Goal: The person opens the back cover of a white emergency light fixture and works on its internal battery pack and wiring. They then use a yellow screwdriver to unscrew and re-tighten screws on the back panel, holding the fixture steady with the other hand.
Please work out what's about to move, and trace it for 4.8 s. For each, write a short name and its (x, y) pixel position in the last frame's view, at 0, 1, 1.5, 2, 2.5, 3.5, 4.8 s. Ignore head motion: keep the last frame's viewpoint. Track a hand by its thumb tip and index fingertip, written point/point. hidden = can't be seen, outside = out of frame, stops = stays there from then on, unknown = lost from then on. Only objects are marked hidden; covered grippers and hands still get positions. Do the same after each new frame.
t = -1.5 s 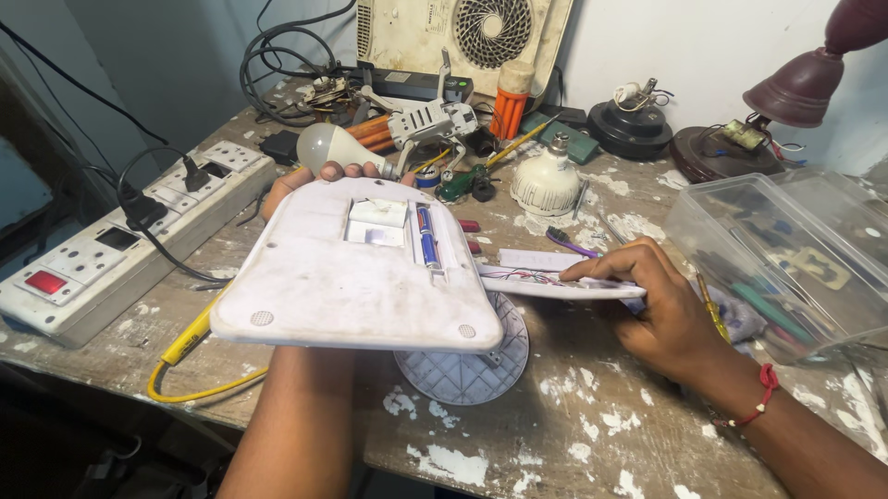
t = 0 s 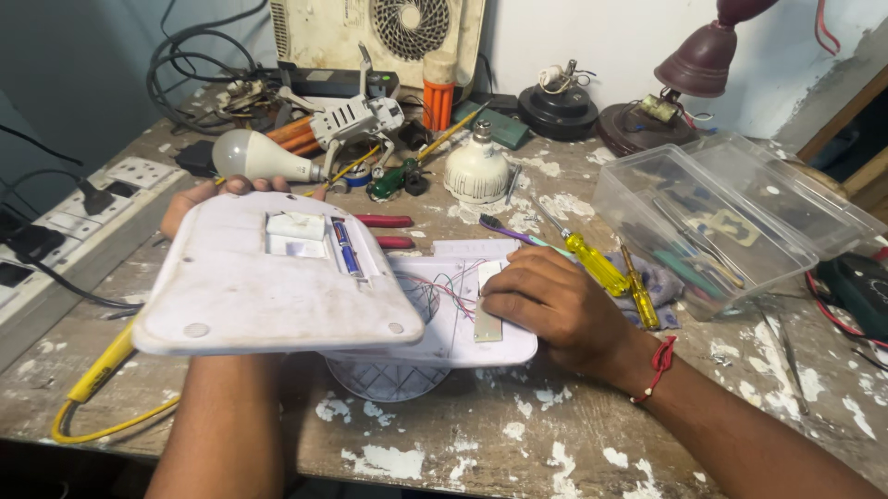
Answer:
white plastic back cover: (280, 274) (356, 262) (359, 274) (358, 299) (359, 316) (409, 268) (450, 251)
white light fixture body with wiring: (430, 316) (397, 320) (421, 303) (441, 306) (426, 312) (417, 327) (417, 327)
left hand: (207, 182)/(231, 190) (267, 182)/(276, 181) (267, 220)/(264, 198) (264, 246)/(263, 221) (270, 261)/(271, 231) (292, 250)/(304, 236) (339, 247)/(340, 221)
right hand: (503, 320)/(491, 306) (474, 314)/(458, 298) (486, 310)/(465, 294) (513, 330)/(496, 280) (475, 345)/(475, 302) (513, 293)/(491, 263) (531, 278)/(537, 269)

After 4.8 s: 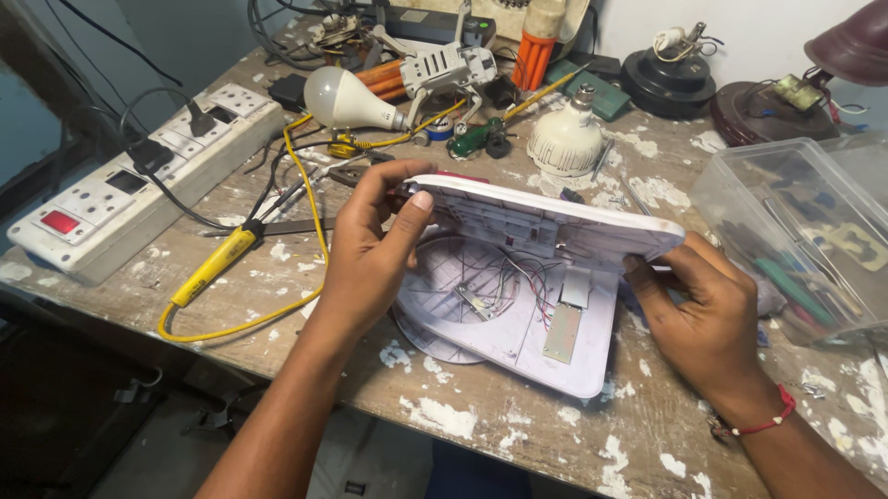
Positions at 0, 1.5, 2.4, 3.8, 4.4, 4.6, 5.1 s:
white plastic back cover: (541, 222) (529, 230) (513, 247) (523, 241) (524, 225) (526, 229) (531, 233)
white light fixture body with wiring: (502, 316) (502, 316) (502, 316) (502, 316) (502, 316) (516, 297) (518, 300)
left hand: (423, 201)/(426, 172) (397, 242)/(388, 219) (392, 234)/(397, 210) (406, 222)/(418, 192) (402, 212)/(411, 190) (403, 214)/(412, 194) (403, 219)/(415, 197)
right hand: (628, 265)/(636, 256) (636, 252)/(641, 242) (622, 267)/(630, 240) (630, 256)/(644, 238) (593, 308)/(567, 279) (592, 309)/(568, 284) (590, 307)/(576, 286)

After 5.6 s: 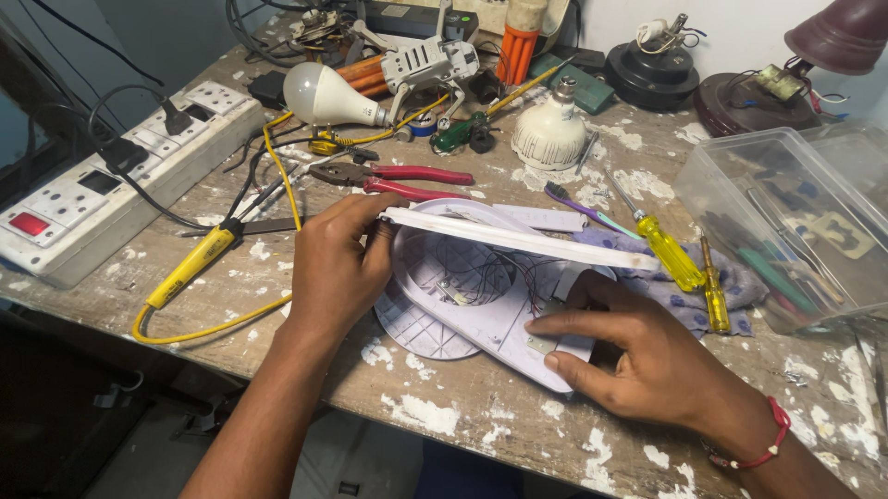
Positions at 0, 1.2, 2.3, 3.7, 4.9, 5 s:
right hand: (554, 369)/(533, 327) (587, 306)/(586, 279) (591, 304)/(580, 272) (614, 295)/(623, 282) (601, 320)/(578, 298) (600, 320)/(577, 298)

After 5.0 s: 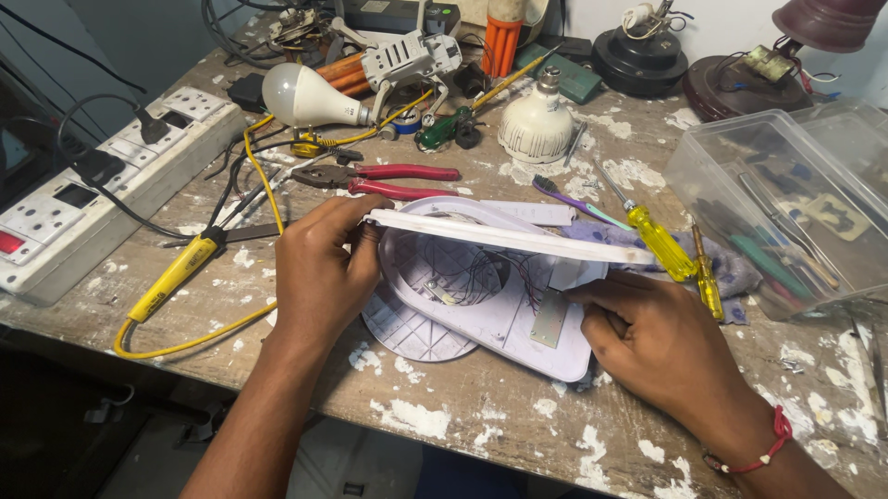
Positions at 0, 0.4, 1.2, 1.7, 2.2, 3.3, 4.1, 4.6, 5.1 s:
right hand: (594, 312)/(570, 291) (586, 306)/(581, 285) (586, 300)/(574, 277) (588, 303)/(552, 271) (589, 312)/(558, 279) (589, 313)/(553, 283) (583, 309)/(545, 284) (585, 309)/(550, 283) (584, 303)/(554, 285)

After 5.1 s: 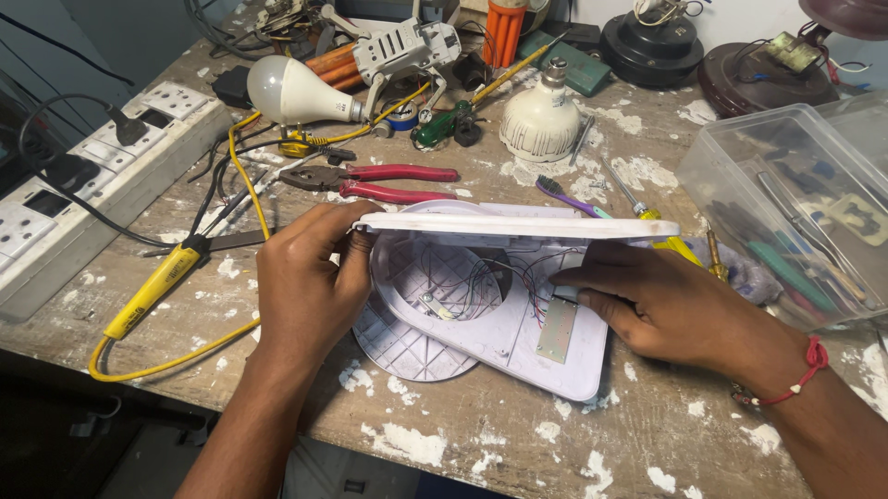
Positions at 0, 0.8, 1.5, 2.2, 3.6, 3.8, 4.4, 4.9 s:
white plastic back cover: (516, 229) (516, 228) (511, 225) (505, 227) (499, 192) (507, 193) (525, 200) (527, 198)
small black screwdriver: hidden hidden hidden hidden (577, 275) (571, 275) (597, 274) (608, 264)
left hand: (366, 226)/(372, 203) (366, 225)/(374, 202) (364, 222)/(368, 199) (359, 224)/(369, 198) (368, 196)/(370, 183) (372, 197)/(375, 181) (382, 205)/(384, 181) (383, 204)/(385, 182)
right hand: (590, 305)/(558, 285) (590, 308)/(555, 281) (584, 300)/(565, 276) (597, 284)/(594, 263) (559, 281)/(556, 261) (565, 279)/(550, 257) (589, 281)/(561, 260) (593, 271)/(577, 256)

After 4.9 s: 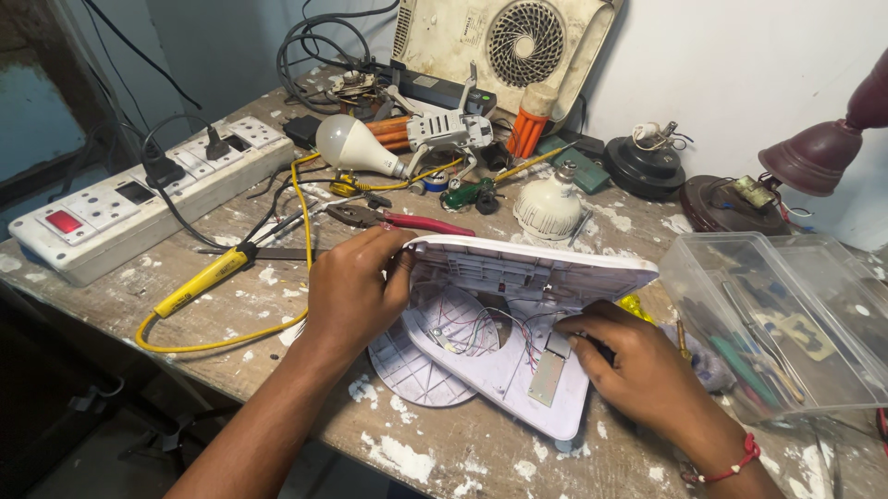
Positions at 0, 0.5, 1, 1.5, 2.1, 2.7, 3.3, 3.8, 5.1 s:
white plastic back cover: (530, 272) (530, 274) (529, 274) (531, 277) (534, 274) (535, 271) (535, 271) (535, 272) (517, 319)
left hand: (406, 255)/(412, 236) (404, 255)/(411, 240) (403, 255)/(411, 239) (406, 257)/(412, 238) (409, 257)/(414, 239) (408, 258)/(413, 240) (407, 258)/(414, 240) (407, 261)/(413, 241) (407, 281)/(427, 250)
right hand: (577, 346)/(565, 331) (576, 362)/(569, 331) (578, 358)/(573, 334) (573, 361)/(574, 338) (580, 359)/(581, 349) (583, 353)/(587, 342) (579, 355)/(584, 345) (617, 332)/(610, 328) (616, 330)/(612, 348)

